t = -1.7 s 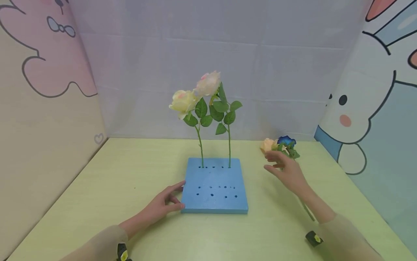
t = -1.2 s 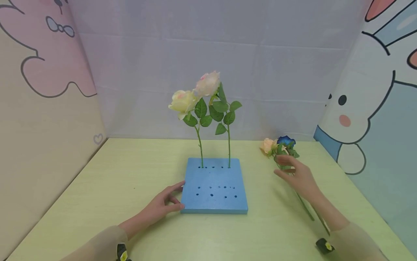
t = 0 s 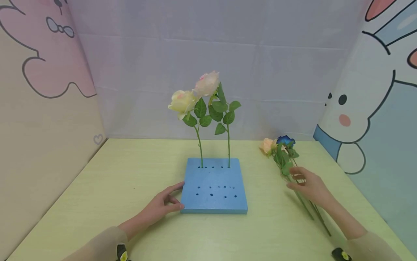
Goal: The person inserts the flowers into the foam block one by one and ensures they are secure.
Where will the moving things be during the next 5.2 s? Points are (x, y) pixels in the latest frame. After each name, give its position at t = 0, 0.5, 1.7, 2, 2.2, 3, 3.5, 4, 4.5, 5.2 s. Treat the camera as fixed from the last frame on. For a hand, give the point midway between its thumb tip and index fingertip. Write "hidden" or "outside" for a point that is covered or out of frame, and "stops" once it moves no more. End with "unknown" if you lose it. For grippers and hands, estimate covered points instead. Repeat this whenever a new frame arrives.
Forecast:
large open peach rose: (283, 169) (283, 169) (277, 171) (275, 171) (274, 169) (275, 150) (265, 137) (258, 128) (239, 125) (217, 126)
right hand: (286, 177) (288, 182) (283, 187) (279, 187) (279, 186) (272, 175) (262, 168) (251, 164) (235, 162) (211, 162)

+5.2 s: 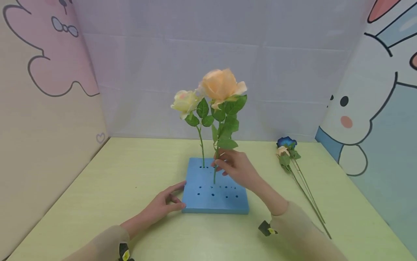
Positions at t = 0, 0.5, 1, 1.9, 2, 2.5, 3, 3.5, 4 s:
large open peach rose: (220, 126) (211, 128) (207, 132) (201, 136) (201, 136) (201, 138) stops
right hand: (213, 162) (204, 165) (201, 166) (197, 168) (197, 167) (197, 168) (198, 171) stops

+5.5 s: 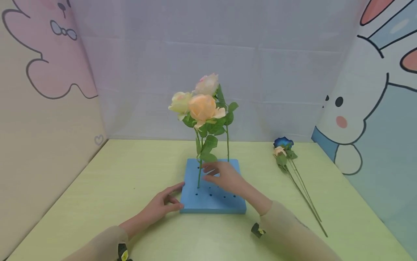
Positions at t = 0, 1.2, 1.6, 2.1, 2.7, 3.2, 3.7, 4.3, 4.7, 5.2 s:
small peach rose with dark stem: (293, 179) (293, 179) (293, 179) (293, 179) (293, 179) (293, 180) (290, 182) (286, 184) (284, 183) (280, 171)
right hand: (201, 172) (262, 162) (277, 165) (284, 170) (288, 175) (290, 180) (289, 185) (285, 186) (283, 186) (279, 180)

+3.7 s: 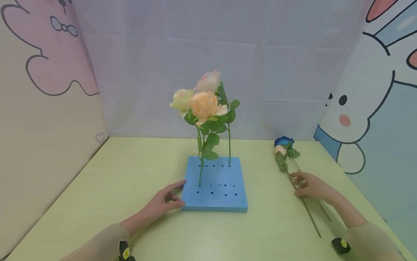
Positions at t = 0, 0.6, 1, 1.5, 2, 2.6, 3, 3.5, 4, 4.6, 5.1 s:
small peach rose with dark stem: (292, 181) (288, 183) (286, 182) (282, 170) (274, 159) (269, 140) (256, 135) (242, 131) (235, 130) (233, 133) (229, 133)
right hand: (291, 184) (286, 185) (285, 185) (281, 179) (270, 171) (259, 160) (244, 158) (232, 153) (227, 151) (224, 152) (222, 153)

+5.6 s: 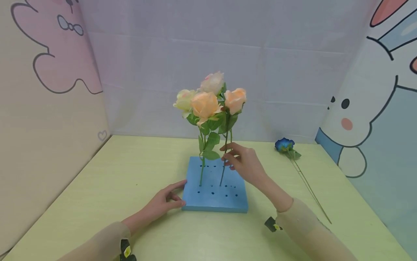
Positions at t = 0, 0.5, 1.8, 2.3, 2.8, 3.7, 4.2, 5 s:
small peach rose with dark stem: (227, 135) (223, 136) (220, 141) stops
right hand: (221, 154) (219, 156) (218, 162) (218, 162) (218, 162) (217, 161) (235, 155) (277, 153)

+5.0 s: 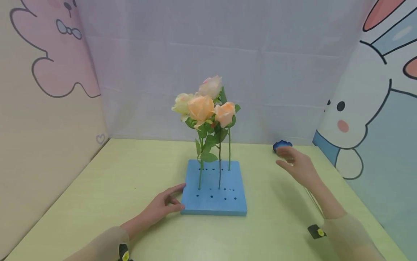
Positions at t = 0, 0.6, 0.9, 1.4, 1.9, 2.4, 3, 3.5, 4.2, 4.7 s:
blue rose: (284, 146) (284, 146) (284, 146) (284, 146) (298, 173) (295, 174) (288, 173) (283, 158) (269, 139) (260, 133)
right hand: (276, 155) (292, 164) (296, 170) (300, 178) (299, 180) (295, 182) (288, 181) (281, 173) (260, 163) (248, 159)

